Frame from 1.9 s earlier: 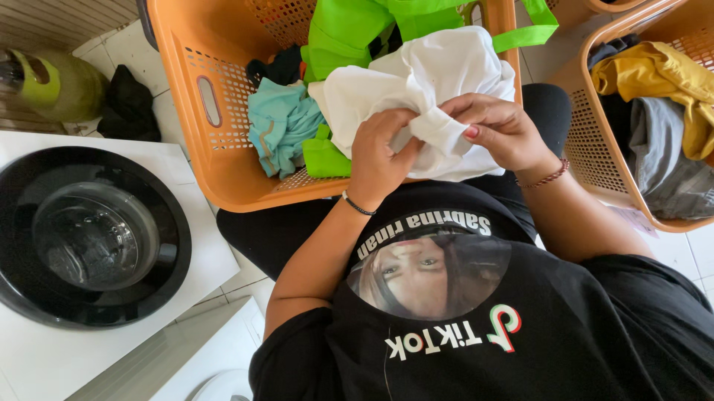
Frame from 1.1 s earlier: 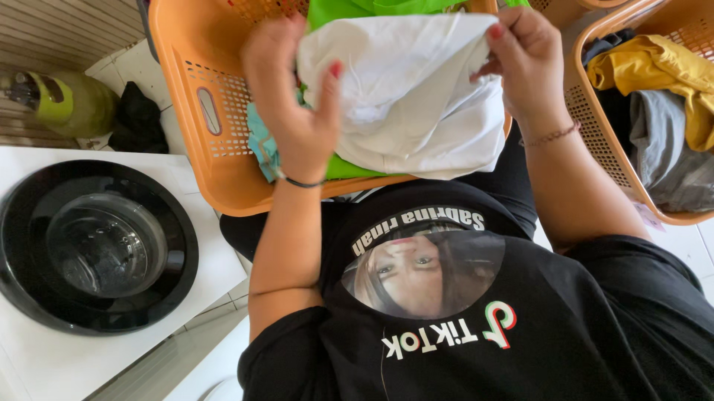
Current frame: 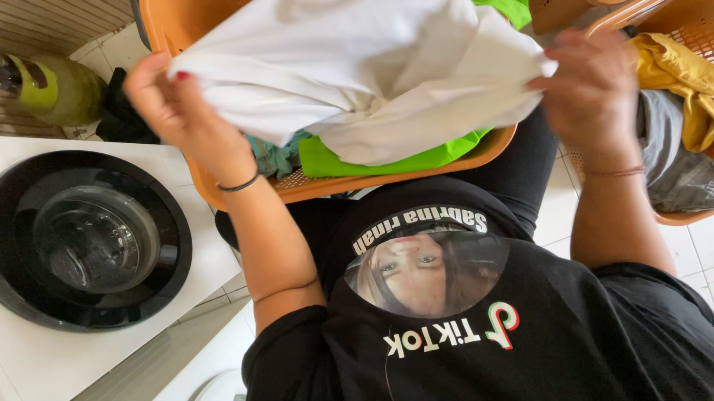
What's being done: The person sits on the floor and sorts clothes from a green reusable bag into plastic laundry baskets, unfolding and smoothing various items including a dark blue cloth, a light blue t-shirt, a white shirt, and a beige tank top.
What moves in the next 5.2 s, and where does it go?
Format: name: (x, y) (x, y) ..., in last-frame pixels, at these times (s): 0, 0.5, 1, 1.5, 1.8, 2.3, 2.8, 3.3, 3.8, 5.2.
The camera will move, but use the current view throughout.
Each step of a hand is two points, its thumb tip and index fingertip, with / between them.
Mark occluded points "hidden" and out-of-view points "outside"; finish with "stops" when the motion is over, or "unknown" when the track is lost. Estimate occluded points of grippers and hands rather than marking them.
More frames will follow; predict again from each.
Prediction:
white shirt: (363, 78) (408, 81) (396, 83) (401, 90) (398, 91) (395, 93) (398, 77) (383, 85) (402, 80) (399, 77)
left hand: (182, 76)/(166, 63) (278, 90)/(264, 80) (366, 90)/(347, 98) (294, 59)/(300, 55) (308, 62)/(317, 52) (360, 93)/(337, 61) (342, 81)/(344, 80) (229, 72)/(244, 67) (295, 87)/(309, 84) (338, 93)/(346, 99)
right hand: (551, 89)/(539, 90) (576, 73)/(562, 58) (419, 122)/(410, 87) (450, 160)/(442, 161) (425, 146)/(426, 120) (483, 44)/(478, 40) (415, 109)/(408, 77) (440, 159)/(436, 144) (399, 127)/(403, 112) (446, 130)/(444, 113)

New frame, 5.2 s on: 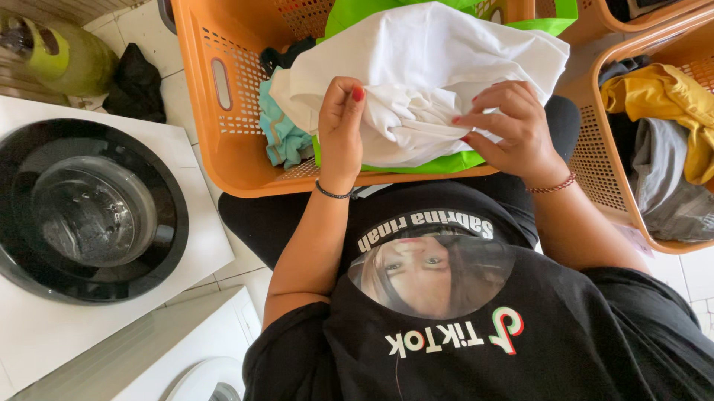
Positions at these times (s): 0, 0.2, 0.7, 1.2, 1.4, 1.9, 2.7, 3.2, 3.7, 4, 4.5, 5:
white shirt: (422, 80) (424, 76) (427, 78) (423, 82) (423, 86) (424, 79) (433, 81) (427, 77) (380, 79) (361, 90) (354, 83) (331, 101)
left hand: (360, 90)/(366, 97) (380, 97)/(384, 103) (363, 90)/(348, 87) (406, 119)/(402, 111) (348, 91)/(352, 90) (359, 97)/(364, 95) (365, 99)/(344, 66) (390, 118)/(371, 93) (197, 112)/(197, 104) (148, 134)/(143, 124) (366, 127)/(355, 93) (280, 118)/(278, 100)
right hand: (462, 137)/(463, 120) (436, 137)/(435, 124) (459, 130)/(470, 129) (442, 147)/(447, 146) (452, 148)/(455, 148) (435, 148)/(429, 137) (591, 59)/(616, 49) (500, 120)/(516, 70) (518, 114)/(532, 87) (570, 69)/(580, 60) (400, 138)/(394, 122) (402, 140)/(399, 107)

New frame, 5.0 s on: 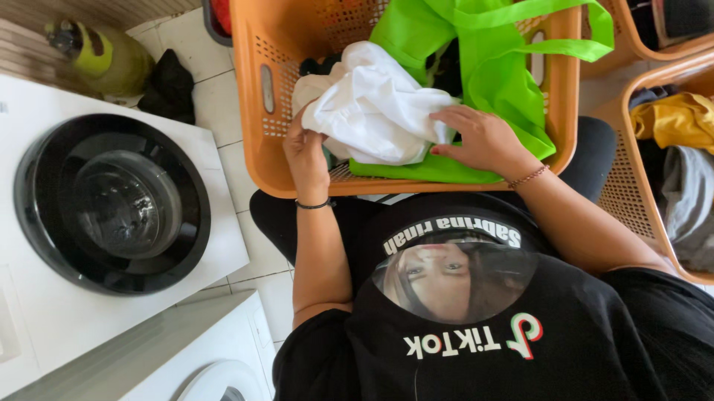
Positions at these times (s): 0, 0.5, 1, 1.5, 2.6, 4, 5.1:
white shirt: (370, 106) (372, 118) (395, 108) (453, 102) (438, 114) (404, 95) (480, 95)
left hand: (320, 120)/(320, 103) (307, 130)/(297, 109) (423, 164)/(428, 128) (423, 145)/(423, 123) (451, 142)/(465, 113) (391, 114)/(392, 94) (417, 111)/(415, 75)
right hand: (436, 147)/(434, 115) (440, 142)/(439, 125) (453, 149)/(437, 134) (588, 35)/(578, 11) (566, 77)/(562, 64) (459, 147)/(458, 125) (658, 96)/(650, 101)

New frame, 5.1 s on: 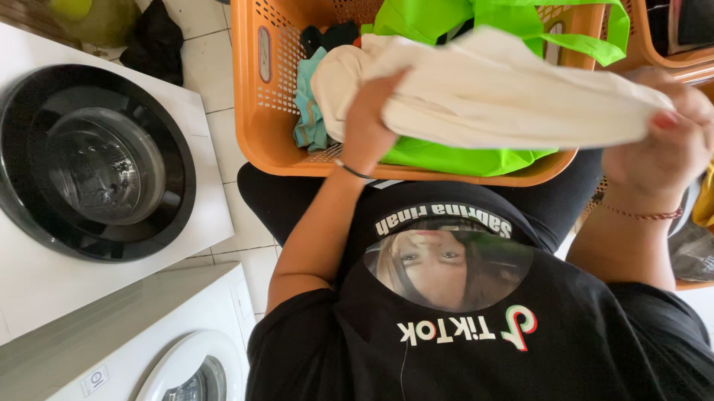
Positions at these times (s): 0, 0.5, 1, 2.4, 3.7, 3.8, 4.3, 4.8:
white shirt: (474, 98) (378, 101) (386, 37) (311, 16) stops
beige tank top with dark trim: hidden hidden hidden (435, 59) (435, 59) (435, 59) (423, 132) (394, 104)
green reusable bag: (469, 22) (469, 22) (469, 22) (444, 89) (458, 74) (462, 71) (513, 18) (513, 18)
left hand: (408, 107)/(409, 69) (412, 152)/(385, 70) (356, 129)/(334, 107) (372, 101)/(364, 70) (370, 111)/(348, 65) (374, 113)/(350, 66) (392, 96)/(398, 70) (373, 102)/(386, 75)
right hand: (652, 121)/(644, 125) (397, 155)/(407, 92) (428, 15)/(431, 0) (373, 122)/(379, 111) (454, 72)/(446, 66) (467, 66)/(451, 61) (564, 179)/(479, 195) (488, 91)/(456, 77)

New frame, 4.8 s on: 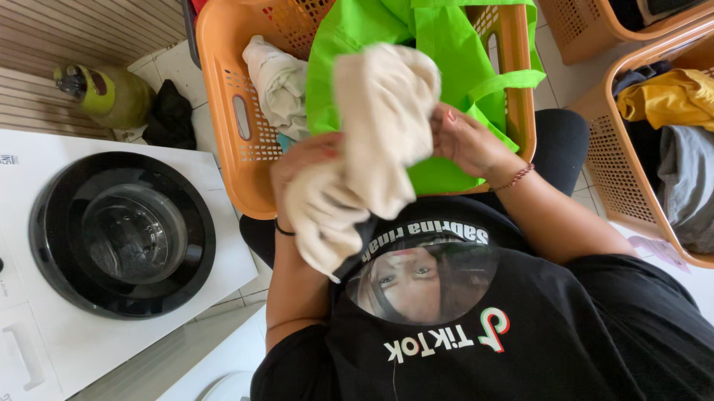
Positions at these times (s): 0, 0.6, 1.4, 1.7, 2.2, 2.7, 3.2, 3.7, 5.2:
beige tank top with dark trim: (363, 145) (432, 112) (389, 96) (381, 110) (356, 133) (372, 128) (403, 131) (404, 142) (357, 147)
left hand: (339, 152)/(346, 126) (362, 204)/(340, 136) (344, 144)/(324, 96) (374, 159)/(375, 146) (272, 142)/(279, 125) (269, 151)/(282, 142) (283, 141)/(296, 144) (388, 149)/(388, 122) (293, 168)/(319, 138)
right hand: (445, 116)/(416, 106) (467, 89)/(472, 65) (434, 148)/(430, 125) (404, 179)/(388, 169) (405, 186)/(402, 171) (445, 58)/(435, 56) (493, 54)/(468, 49) (441, 116)/(426, 112) (385, 163)/(378, 134)

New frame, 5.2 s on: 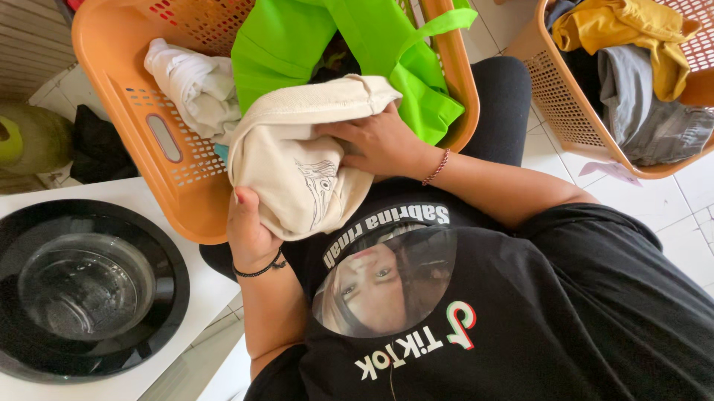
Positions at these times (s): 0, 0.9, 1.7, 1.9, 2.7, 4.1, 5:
beige tank top with dark trim: (307, 150) (335, 126) (347, 135) (338, 138) (335, 128) (309, 118) (340, 110)
left hand: (239, 192)/(264, 150) (342, 171)/(321, 146) (244, 157)/(266, 152) (245, 157)/(266, 151) (251, 156)/(260, 147) (163, 160)/(119, 134) (174, 228)/(78, 191)
right hand: (342, 160)/(326, 131) (350, 153)/(338, 150) (425, 49)/(410, 55) (407, 61)/(404, 55) (390, 52)/(372, 36) outside (454, 35)/(417, 20)

